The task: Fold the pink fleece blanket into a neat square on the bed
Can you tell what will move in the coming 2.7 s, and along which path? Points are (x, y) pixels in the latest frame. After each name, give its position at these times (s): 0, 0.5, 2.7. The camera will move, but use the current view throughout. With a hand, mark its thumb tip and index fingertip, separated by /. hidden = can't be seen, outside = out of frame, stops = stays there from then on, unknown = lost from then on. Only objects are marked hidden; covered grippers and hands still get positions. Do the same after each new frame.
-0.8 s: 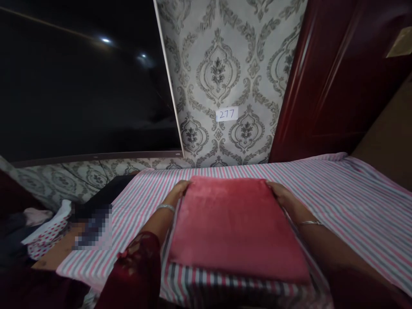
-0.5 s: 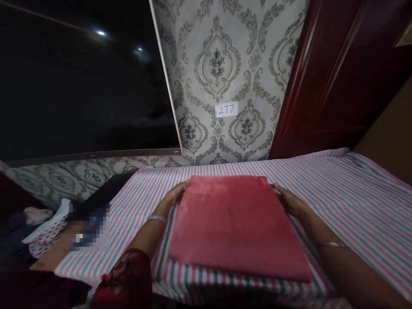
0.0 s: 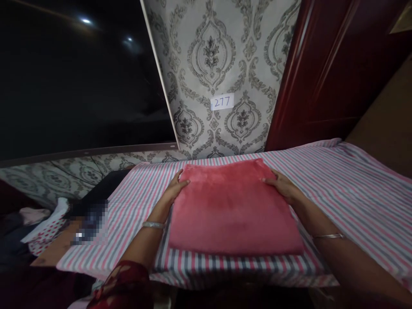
left hand: (192, 180)/(183, 169) (188, 188)/(173, 178) unknown
right hand: (260, 179)/(258, 170) (254, 157)/(252, 153) (266, 195)/(263, 190)

